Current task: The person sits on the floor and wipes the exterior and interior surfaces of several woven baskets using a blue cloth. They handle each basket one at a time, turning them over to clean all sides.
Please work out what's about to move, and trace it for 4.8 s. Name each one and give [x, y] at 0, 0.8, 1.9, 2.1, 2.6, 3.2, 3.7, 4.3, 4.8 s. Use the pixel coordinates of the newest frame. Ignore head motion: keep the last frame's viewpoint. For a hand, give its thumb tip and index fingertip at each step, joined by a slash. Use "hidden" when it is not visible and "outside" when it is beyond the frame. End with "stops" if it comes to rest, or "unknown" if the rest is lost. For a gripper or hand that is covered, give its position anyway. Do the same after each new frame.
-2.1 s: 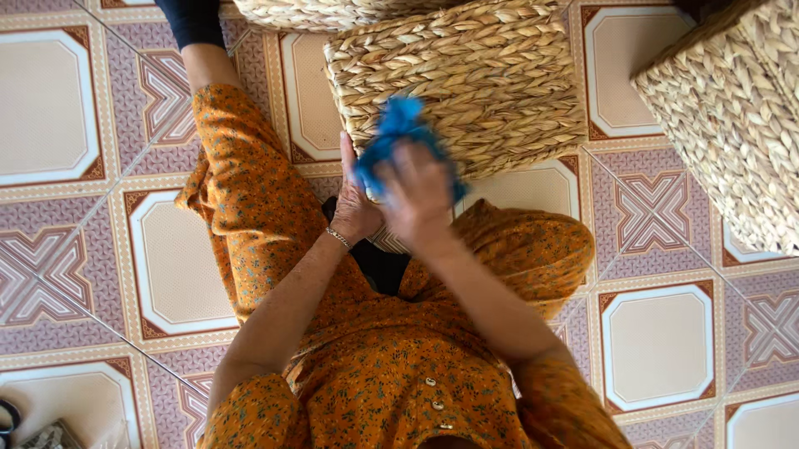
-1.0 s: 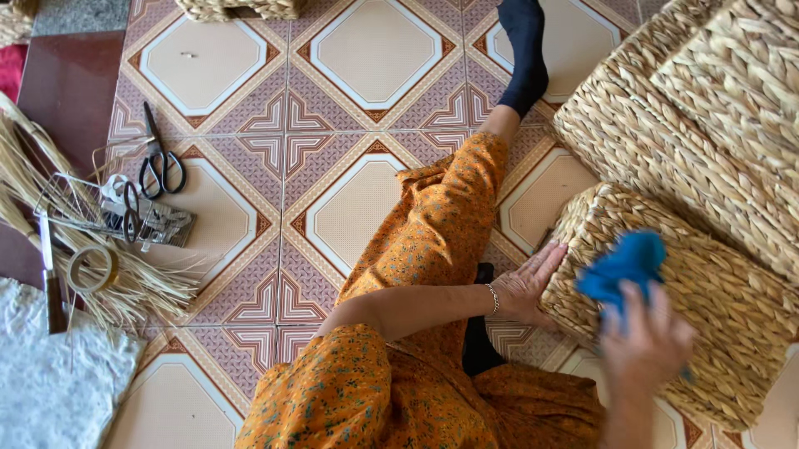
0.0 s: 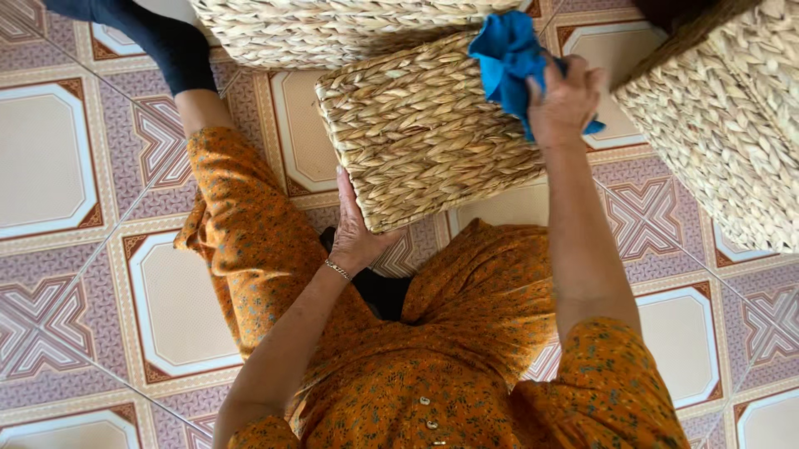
blue cloth: [514, 65] [359, 182] [533, 140] [577, 149] [625, 123] [339, 103] [530, 42] [347, 91] [351, 66]
small rectangular woven basket: [437, 127] [456, 114] [440, 128] [442, 129] [448, 167] [438, 94] [421, 97] [432, 91] [432, 86]
left hand: [406, 232]/[337, 166] [408, 228]/[342, 166] [406, 230]/[340, 169] [405, 234]/[342, 176] [369, 241]/[329, 207] [364, 171]/[299, 112] [327, 170]/[290, 102] [334, 163]/[278, 104] [333, 167]/[287, 107]
right hand: [522, 79]/[535, 52] [371, 202]/[358, 179] [545, 173]/[555, 147] [591, 156]/[604, 140] [646, 131]/[643, 112] [355, 124]/[362, 104] [526, 73]/[544, 45] [390, 123]/[380, 99] [370, 110]/[366, 93]

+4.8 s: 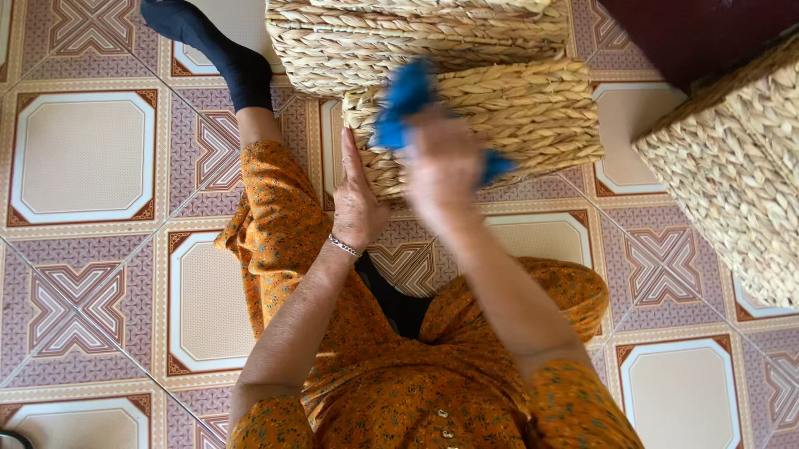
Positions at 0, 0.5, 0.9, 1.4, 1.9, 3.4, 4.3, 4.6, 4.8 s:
blue cloth: [412, 106] [531, 90] [393, 119] [542, 83] [378, 129] [658, 119] [429, 68] [526, 39] [382, 65]
small rectangular woven basket: [474, 131] [464, 136] [477, 128] [465, 134] [470, 127] [480, 136] [457, 121] [443, 120] [483, 107]
left hand: [376, 194]/[347, 136] [384, 195]/[341, 135] [377, 192]/[345, 144] [380, 198]/[348, 141] [380, 191]/[348, 152] [418, 149]/[359, 54] [433, 183]/[354, 105] [444, 183]/[375, 97] [438, 185]/[372, 102]
right hand: [422, 143]/[422, 129] [535, 119]/[547, 91] [407, 142]/[406, 137] [552, 110]/[568, 90] [410, 164]/[398, 140] [636, 145]/[665, 118] [454, 103]/[462, 76] [527, 67]/[552, 52] [398, 101]/[412, 90]

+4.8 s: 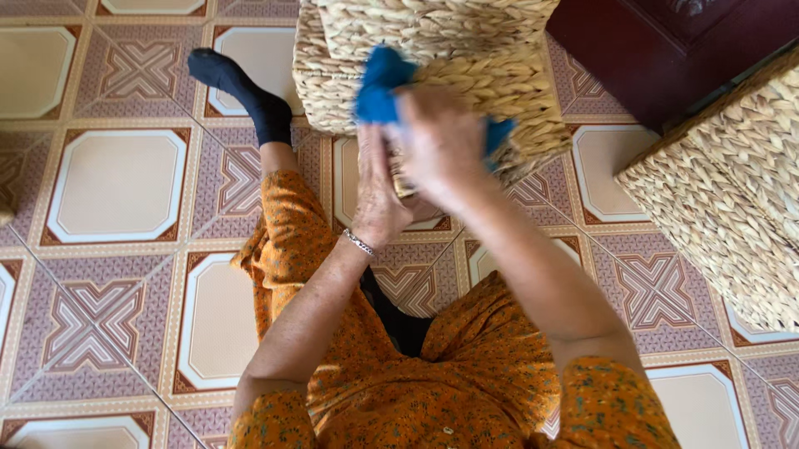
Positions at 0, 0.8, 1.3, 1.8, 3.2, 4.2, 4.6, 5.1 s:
blue cloth: [390, 90] [392, 87] [485, 52] [356, 113] [541, 105] [587, 115] [508, 212] [572, 155]
small rectangular woven basket: [474, 125] [470, 128] [443, 128] [465, 129] [443, 122] [447, 120] [446, 125] [446, 140]
left hand: [437, 194]/[380, 122] [404, 179]/[369, 129] [400, 171]/[360, 112] [406, 181]/[395, 135] [404, 158]/[356, 92] [394, 157]/[362, 90] [395, 160]/[368, 102] [363, 182]/[335, 148]
right hand: [402, 120]/[415, 110] [404, 119]/[412, 99] [494, 73]/[510, 52] [366, 144]/[365, 117] [550, 121]/[572, 119] [596, 126]/[608, 105] [517, 165]/[515, 159] [560, 163]/[561, 155]

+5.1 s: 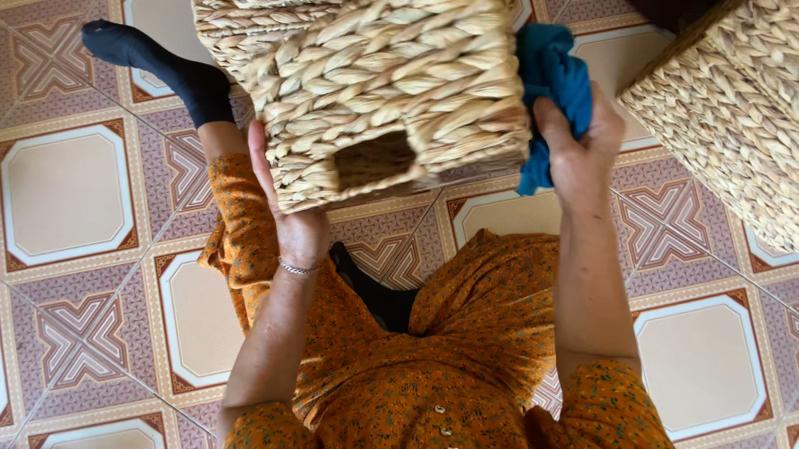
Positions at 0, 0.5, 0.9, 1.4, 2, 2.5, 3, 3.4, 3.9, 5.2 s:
blue cloth: [552, 97] [437, 127] [509, 87] [514, 70] [370, 133] [506, 73] [455, 87] [430, 99] [495, 83] [587, 130]
small rectangular woven basket: [390, 106] [434, 149] [429, 141] [425, 143] [475, 126] [448, 138] [442, 137] [446, 138] [434, 139] [451, 136]
left hand: [295, 177]/[260, 137] [352, 243]/[332, 205] [371, 241]/[340, 198] [393, 215]/[319, 127] [397, 218]/[332, 119] [399, 217]/[323, 122] [396, 218]/[312, 127] [392, 213]/[315, 129] [396, 219]/[314, 129] [355, 182]/[315, 144]
right hand: [538, 110]/[538, 99] [442, 162]/[456, 139] [525, 106]/[545, 81] [536, 94]/[559, 60] [390, 171]/[385, 146] [492, 100]/[513, 83] [477, 107]/[489, 83] [433, 133]/[446, 112] [506, 110]/[529, 89] [598, 114]/[601, 101]

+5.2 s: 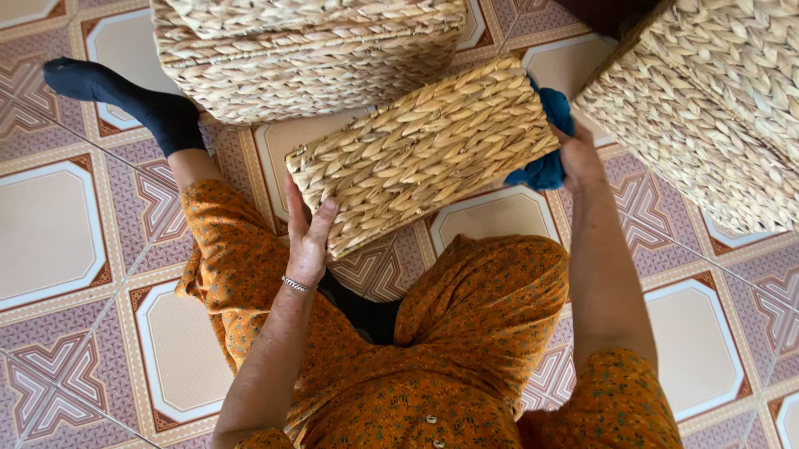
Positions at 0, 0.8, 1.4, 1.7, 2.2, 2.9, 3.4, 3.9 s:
blue cloth: [547, 137] [339, 173] [480, 35] [277, 125] [388, 30] [340, 62] [493, 52] [414, 61]
small rectangular woven basket: [422, 152] [388, 132] [369, 121] [380, 108] [365, 139] [359, 141] [351, 133] [345, 136]
left hand: [333, 202]/[291, 169] [245, 174]/[242, 136] [313, 178]/[239, 104] [308, 178]/[247, 116] [315, 170]/[241, 106] [303, 169]/[239, 105] [296, 170]/[230, 107] [300, 167]/[230, 100]
right hand: [555, 122]/[556, 110] [365, 202]/[371, 170] [482, 42]/[497, 20] [306, 149]/[305, 129] [402, 38]/[419, 3] [392, 52]/[375, 28] [505, 31]/outside [407, 123]/outside

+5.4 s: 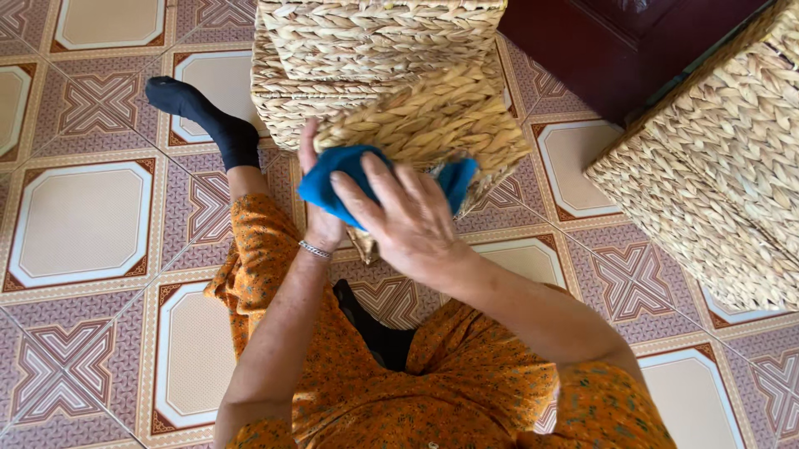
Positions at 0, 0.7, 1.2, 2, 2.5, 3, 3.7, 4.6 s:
blue cloth: [350, 185] [368, 218] [551, 145] [537, 161] [403, 218] [503, 165] [509, 156] [527, 162]
small rectangular woven basket: [424, 143] [419, 139] [416, 147] [409, 173] [444, 198] [422, 202] [428, 205] [432, 204]
left hand: [359, 168]/[313, 118] [337, 158]/[309, 108] [340, 162]/[314, 109] [312, 217]/[308, 218] [319, 201]/[336, 189] [351, 207]/[320, 185] stops
right hand: [365, 203]/[348, 177] [401, 237]/[395, 203] [541, 160]/[578, 127] [525, 186]/[541, 159] [409, 235]/[406, 199] [499, 181]/[514, 146] [508, 179]/[507, 143] [527, 179]/[531, 143]

